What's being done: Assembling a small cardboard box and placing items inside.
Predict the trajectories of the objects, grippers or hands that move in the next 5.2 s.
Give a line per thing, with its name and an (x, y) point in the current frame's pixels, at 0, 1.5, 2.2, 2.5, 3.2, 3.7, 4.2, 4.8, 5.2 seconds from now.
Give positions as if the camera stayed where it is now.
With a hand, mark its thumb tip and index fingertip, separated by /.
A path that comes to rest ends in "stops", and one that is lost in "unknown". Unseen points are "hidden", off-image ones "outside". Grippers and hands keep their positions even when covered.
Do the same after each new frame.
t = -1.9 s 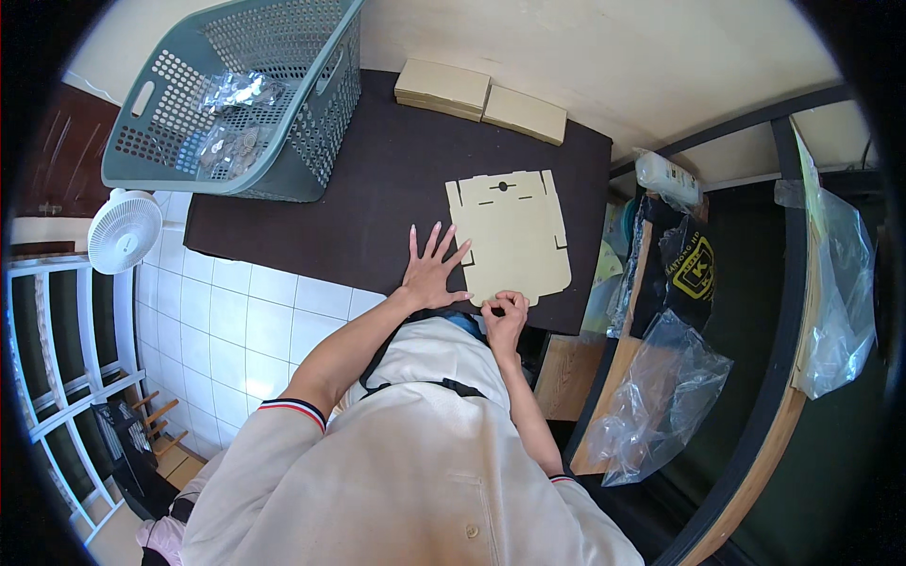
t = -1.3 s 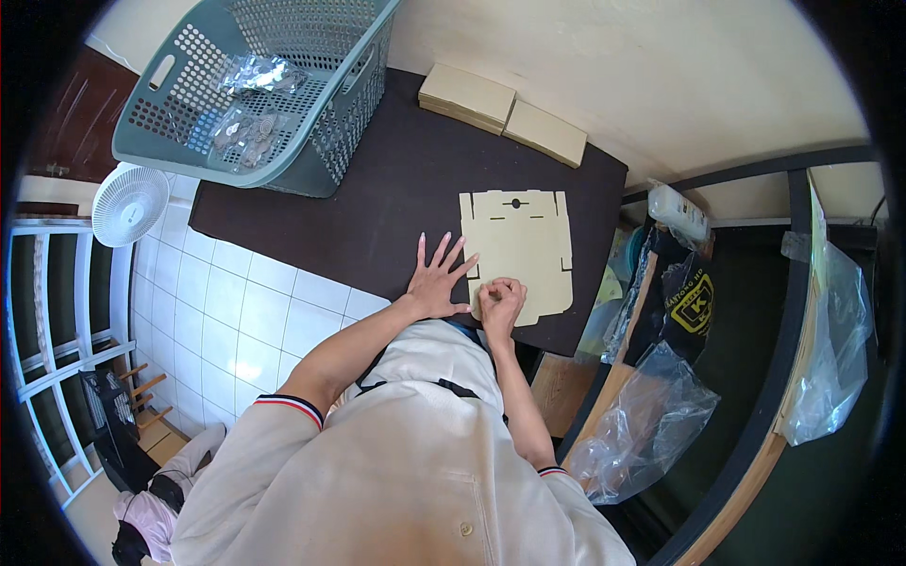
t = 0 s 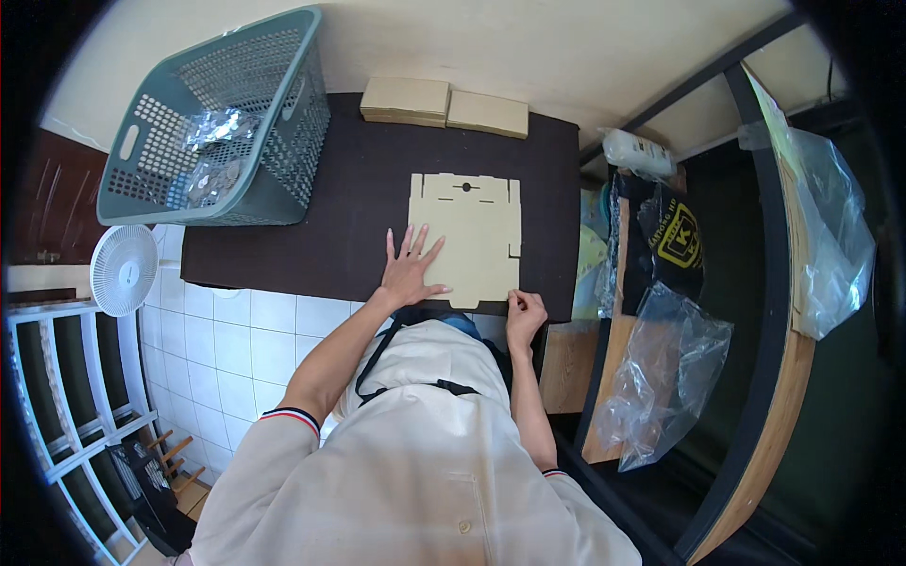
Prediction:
tan die-cut cardboard box blank: (466, 238) (467, 236) (467, 238) (463, 235) (460, 236) (457, 216) (447, 230) stops
left hand: (448, 290)/(442, 239) (450, 293)/(444, 240) (466, 297)/(445, 245) (448, 302)/(446, 250) (445, 295)/(440, 306) (417, 212)/(411, 204) (406, 244)/(396, 245) (411, 288)/(423, 268) (417, 289)/(428, 268)
right hand: (514, 292)/(519, 290) (514, 261)/(516, 262) (504, 293)/(518, 292) (495, 292)/(516, 290) (515, 250)/(523, 233) (516, 161)/(530, 144) (490, 259)/(499, 254) (470, 292)/(481, 265) (464, 297)/(466, 274)

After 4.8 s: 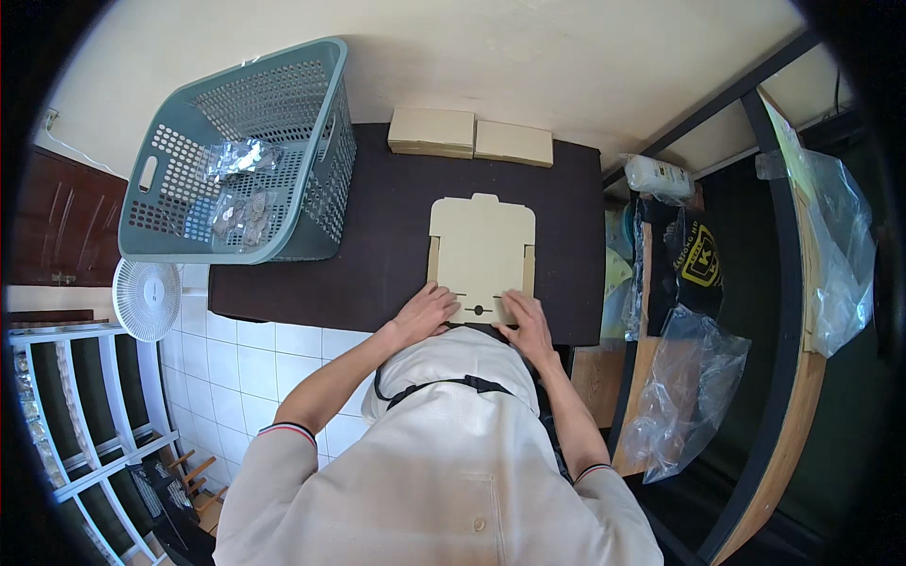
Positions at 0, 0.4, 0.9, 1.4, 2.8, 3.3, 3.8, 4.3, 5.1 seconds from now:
left hand: (445, 319)/(456, 299) (450, 318)/(460, 297) (447, 309)/(451, 292) (444, 280)/(447, 266) (491, 322)/(503, 301) (496, 320)/(507, 299) (491, 293)/(491, 292) (471, 287)/(463, 276) (449, 288)/(433, 281)
right hand: (502, 320)/(512, 294) (496, 325)/(497, 303) (500, 323)/(497, 297) (509, 283)/(514, 272) (510, 325)/(512, 303) (517, 321)/(513, 300) (519, 297)/(519, 293) (513, 291)/(516, 275) (515, 289)/(524, 274)

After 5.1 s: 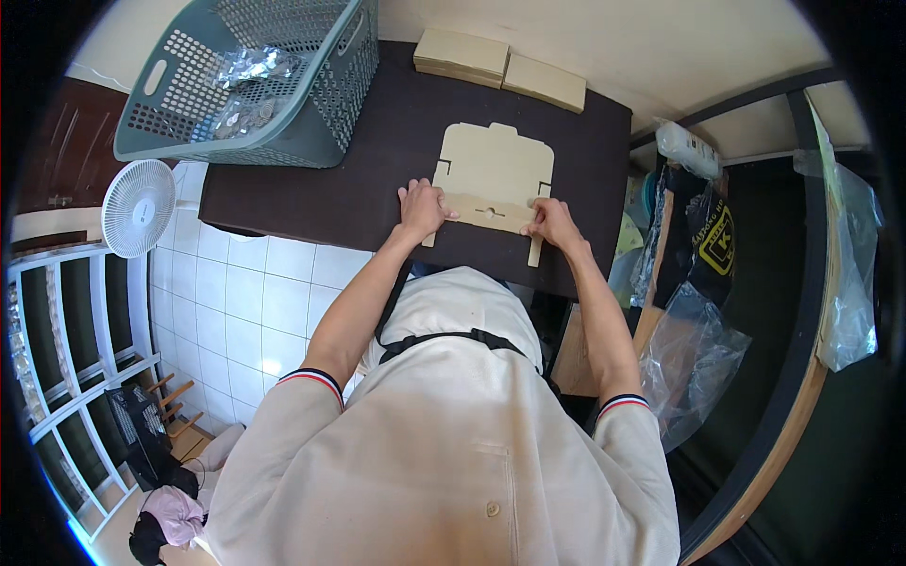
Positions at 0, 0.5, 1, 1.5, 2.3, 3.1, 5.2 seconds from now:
left hand: (453, 218)/(438, 208) (455, 215)/(487, 188) (488, 230)/(508, 197) (498, 229)/(499, 215) (496, 236)/(501, 192) (452, 220)/(455, 152) (450, 231)/(445, 221)
right hand: (523, 230)/(535, 216) (521, 232)/(531, 213) (518, 237)/(534, 216) (520, 242)/(531, 228) (514, 239)/(533, 205) (523, 246)/(555, 183) (511, 243)/(527, 234)

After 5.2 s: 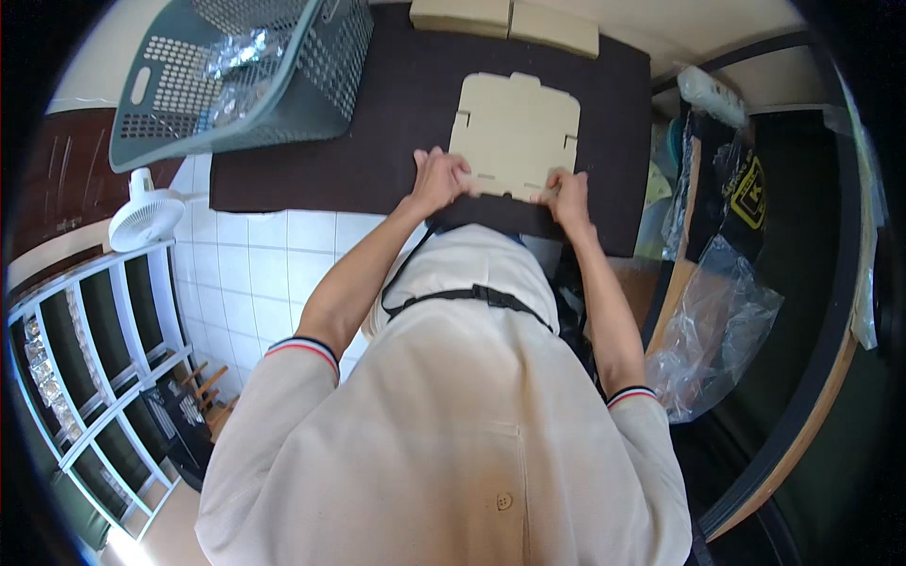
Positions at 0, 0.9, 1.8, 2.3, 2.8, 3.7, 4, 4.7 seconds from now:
left hand: (471, 187)/(465, 177) (473, 187)/(475, 183) (481, 191)/(474, 179) (479, 190)/(472, 175) (478, 189)/(489, 147) (487, 179)/(488, 141) (486, 177)/(488, 142) (486, 227)/(486, 194)
right hand: (537, 196)/(553, 186) (499, 190)/(509, 185) (501, 196)/(512, 187) (496, 200)/(514, 186) (497, 197)/(521, 190) (534, 195)/(552, 189) (546, 200)/(567, 191) (533, 197)/(549, 196)

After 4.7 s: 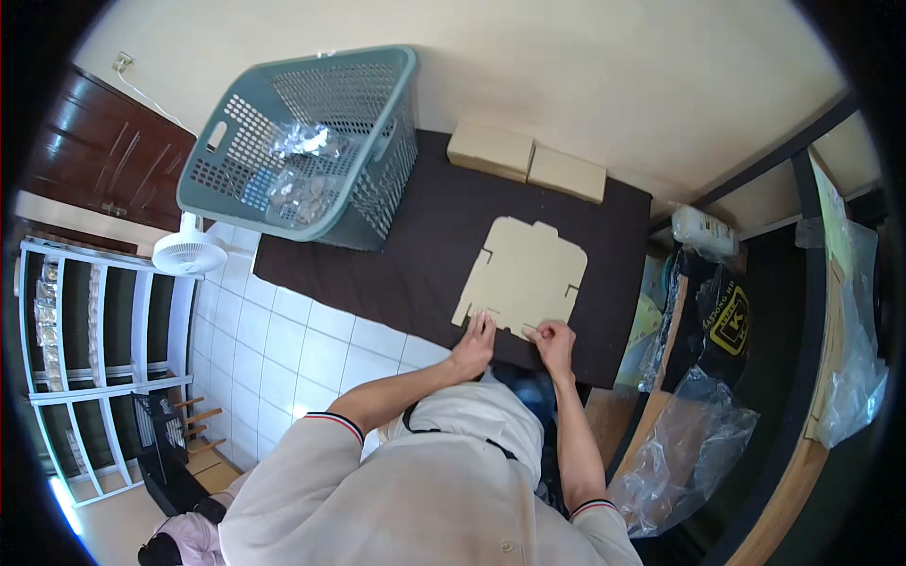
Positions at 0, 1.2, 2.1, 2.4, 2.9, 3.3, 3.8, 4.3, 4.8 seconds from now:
left hand: (486, 351)/(490, 322) (462, 295)/(455, 291) (455, 311)/(468, 292) (464, 321)/(472, 314) (464, 309)/(472, 307) (466, 308)/(474, 306) (464, 302)/(471, 299) (455, 306)/(466, 305) (463, 308)/(465, 304)
right hand: (530, 331)/(544, 331) (556, 339)/(565, 344) (534, 366)/(556, 348) (541, 370)/(558, 346) (554, 364)/(560, 344) (560, 360)/(559, 339) (562, 362)/(554, 335) (559, 355)/(553, 327) (566, 328)/(564, 306)

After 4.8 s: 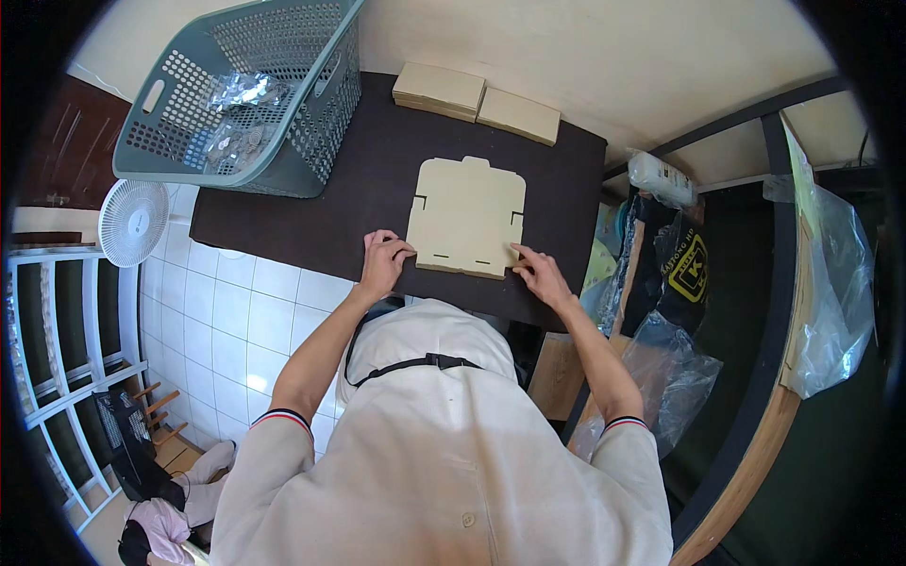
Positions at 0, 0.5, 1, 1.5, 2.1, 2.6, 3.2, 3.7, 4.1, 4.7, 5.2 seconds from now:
left hand: (407, 253)/(410, 249) (413, 240)/(407, 246) (410, 237)/(397, 233) (415, 232)/(415, 231) (418, 252)/(422, 239) (421, 271)/(427, 246) (422, 260)/(424, 243) (426, 253)/(428, 245) (430, 251)/(429, 253) (434, 259)/(437, 252) (430, 235)/(433, 231)
right hand: (518, 270)/(514, 247) (510, 256)/(522, 255) (509, 257)/(523, 259) (498, 251)/(507, 258) (501, 259)/(511, 247) (498, 286)/(500, 261) (498, 273)/(501, 253) (499, 267)/(497, 249) (487, 264)/(481, 262) (478, 277)/(475, 272) (467, 272)/(465, 272)

